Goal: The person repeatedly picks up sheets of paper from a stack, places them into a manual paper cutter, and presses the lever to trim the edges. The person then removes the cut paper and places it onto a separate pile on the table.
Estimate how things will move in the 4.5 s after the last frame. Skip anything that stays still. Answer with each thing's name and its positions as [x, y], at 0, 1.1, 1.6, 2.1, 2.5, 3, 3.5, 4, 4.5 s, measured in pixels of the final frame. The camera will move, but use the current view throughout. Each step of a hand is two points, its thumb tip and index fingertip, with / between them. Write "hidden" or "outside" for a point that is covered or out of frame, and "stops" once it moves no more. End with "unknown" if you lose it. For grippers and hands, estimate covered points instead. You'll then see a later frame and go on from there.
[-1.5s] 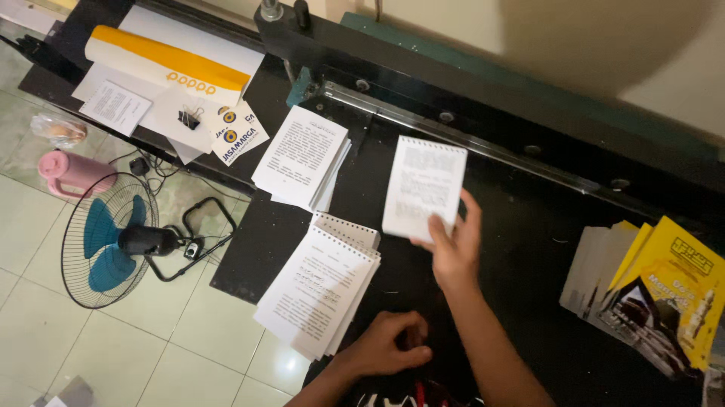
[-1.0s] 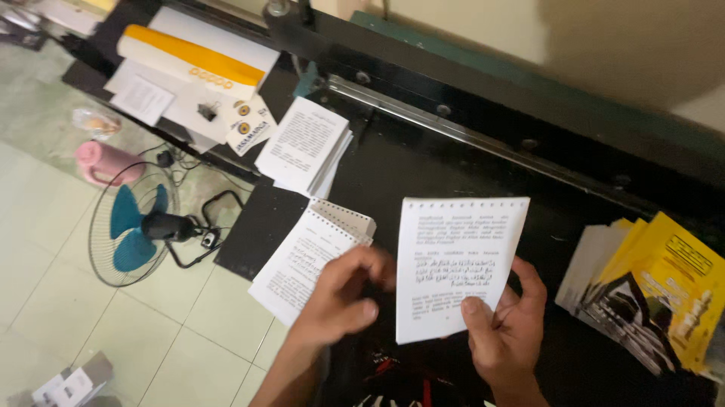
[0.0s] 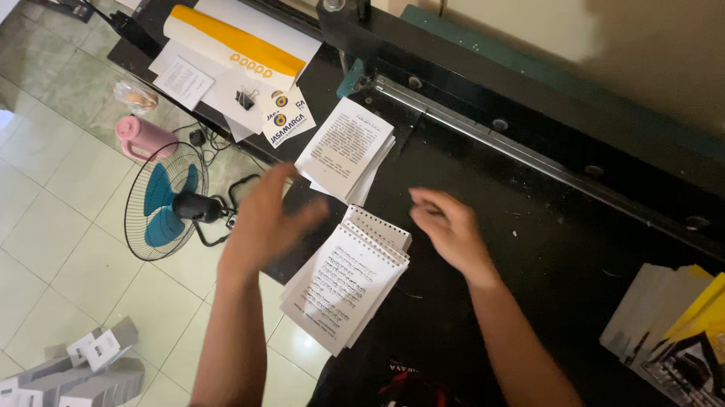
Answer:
bundle of white printed pages: [344, 147] [345, 142] [476, 213] [500, 291] [483, 255] [471, 191] [437, 153] stops
left hand: [326, 214]/[299, 180] [315, 133]/[312, 123] [415, 230]/[416, 218] [487, 297]/[483, 288] [477, 290]/[473, 272] [461, 337]/[450, 312] [455, 356]/[454, 319] [451, 350]/[446, 324] [452, 350]/[447, 323]
right hand: [416, 219]/[416, 199] [362, 194]/[369, 159] [471, 267]/[530, 192] [497, 304]/[498, 296] [503, 307]/[539, 279] [483, 235]/[507, 215] [440, 183]/[464, 170] stops

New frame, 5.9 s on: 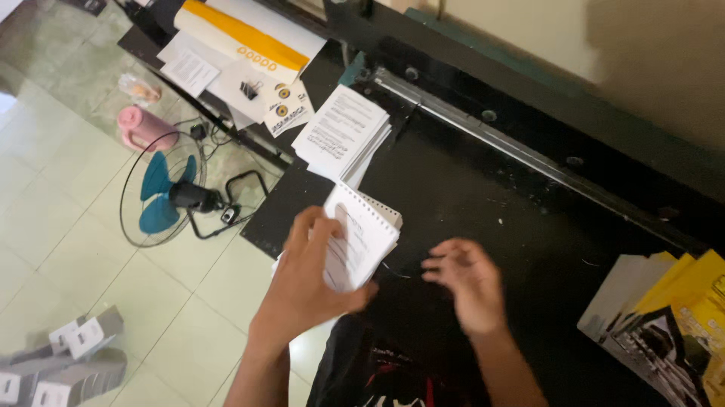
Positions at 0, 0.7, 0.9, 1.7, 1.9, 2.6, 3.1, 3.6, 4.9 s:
bundle of white printed pages: [351, 246] [334, 253] stops
bundle of white printed pages: [340, 131] [340, 131] [340, 131] [346, 121] [345, 121] [498, 252] [491, 266] [479, 240] [434, 141]
left hand: [373, 297]/[342, 251] [324, 113]/[312, 103] [330, 117]/[327, 110] [322, 117]/[321, 100] [319, 116]/[322, 102] [479, 260]/[478, 245] [475, 270]/[472, 257] [460, 265]/[458, 248] [443, 314]/[438, 288]
right hand: [445, 269]/[445, 256] [362, 184]/[370, 148] [357, 182]/[366, 149] [354, 182]/[362, 147] [363, 180]/[367, 154] [487, 271]/[498, 257] [489, 282]/[493, 277] [494, 283]/[524, 258] [435, 165]/[455, 157]

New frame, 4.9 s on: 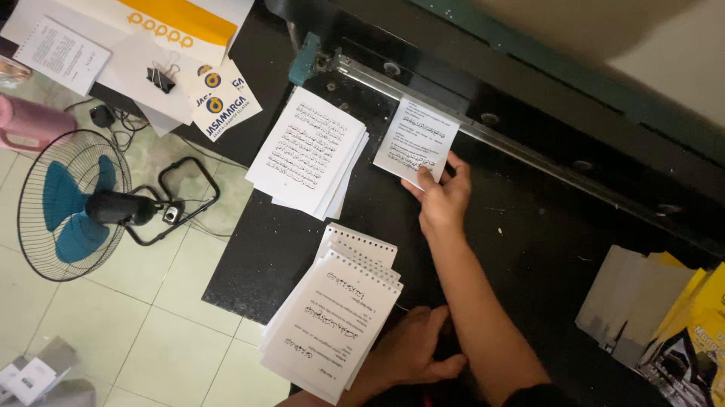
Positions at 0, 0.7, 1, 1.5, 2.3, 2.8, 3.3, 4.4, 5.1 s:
bundle of white printed pages: [417, 141] [417, 139] [415, 142] [482, 215] [411, 351] [342, 308] [334, 317] stops
left hand: [463, 367]/[450, 328] [468, 363]/[453, 334] [464, 360]/[454, 327] [466, 370]/[462, 358] outside/[467, 398] [399, 379]/[329, 308] [276, 144]/[263, 129] [275, 156]/[268, 139] [275, 160]/[264, 141]
right hand: [424, 175]/[444, 162] [424, 174]/[444, 160] [421, 174]/[444, 160] [497, 284]/[529, 248] [448, 400]/[455, 343] [475, 267]/[474, 254] [343, 222]/[331, 193] stops

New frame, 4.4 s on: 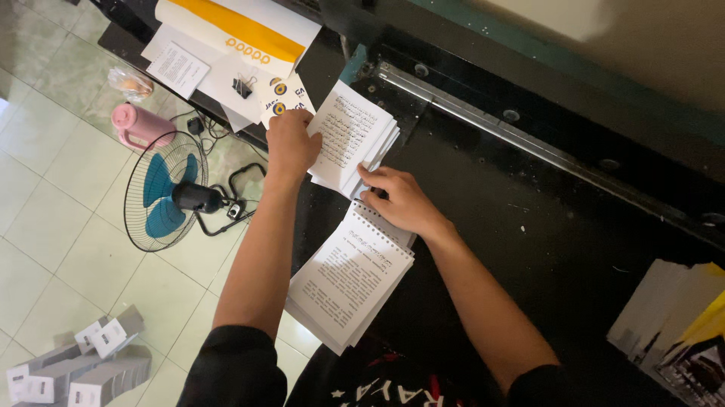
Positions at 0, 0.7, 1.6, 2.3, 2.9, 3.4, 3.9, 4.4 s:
bundle of white printed pages: [346, 135] [348, 137] [470, 172] [520, 303] [495, 259] [448, 177] [444, 144] [445, 146]
left hand: [317, 142]/[313, 128] [316, 146]/[309, 129] [416, 205]/[416, 185] [499, 297]/[493, 297] [471, 293]/[471, 277] [465, 362]/[458, 330] [460, 351]/[459, 316] [457, 349]/[459, 317]
right hand: [365, 202]/[357, 179] [368, 203]/[357, 176] [476, 247]/[526, 178] [510, 303]/[518, 301] [516, 311]/[547, 279] [456, 212]/[483, 192] [448, 171]/[474, 157] [447, 171]/[473, 156]

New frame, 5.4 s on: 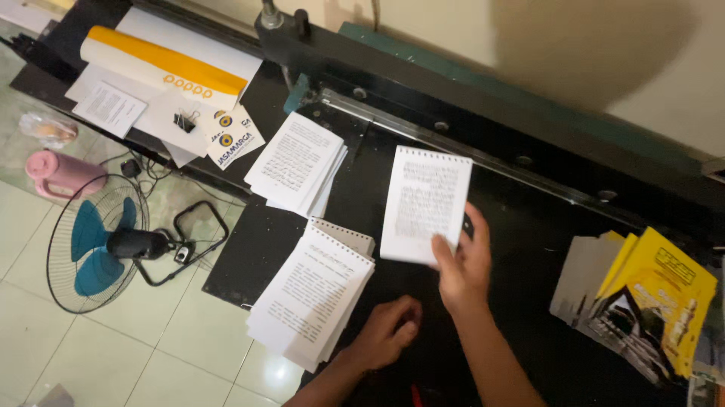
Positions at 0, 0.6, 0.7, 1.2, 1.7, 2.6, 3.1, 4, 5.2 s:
bundle of white printed pages: [426, 206] [423, 324] [402, 327] [323, 290] [312, 297] stops
bundle of white printed pages: [294, 162] [294, 162] [294, 162] [294, 162] [294, 162] [303, 158] [303, 153] [475, 280] [424, 200]
left hand: [416, 330]/[420, 330] [418, 395]/[440, 289] outside/[403, 324] [372, 348]/[314, 282] [283, 144]/[266, 135] [282, 160]/[276, 145] [283, 152]/[276, 141] [459, 290]/[459, 283] [425, 312]/[417, 295]
right hand: [438, 245]/[466, 215] [456, 362]/[474, 299] [445, 364]/[453, 308] [451, 271]/[445, 265] [343, 209]/[334, 184] [335, 212]/[324, 185] [348, 198]/[341, 178] [466, 296]/[476, 284] [439, 237]/[455, 214]

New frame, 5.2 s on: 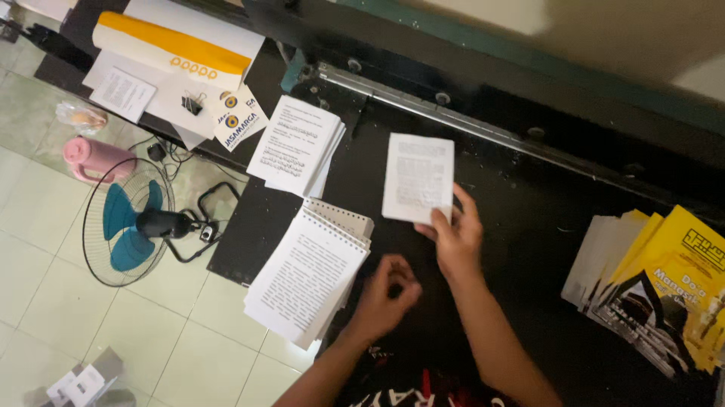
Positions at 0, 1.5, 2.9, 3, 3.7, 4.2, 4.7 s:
bundle of white printed pages: [419, 179] [387, 133] [384, 299] [355, 305] [305, 278] stops
left hand: [419, 294]/[410, 277] [419, 312]/[414, 289] [347, 390]/[412, 294] [330, 401]/[388, 310] [272, 204]/[243, 175] [276, 147]/[271, 138] [267, 148]/[259, 133]
right hand: [435, 218]/[453, 193] [392, 164]/[414, 150] [423, 349]/[437, 290] [402, 343]/[406, 291] [370, 208]/[364, 192] [318, 195]/[315, 161] [319, 193]/[312, 164]

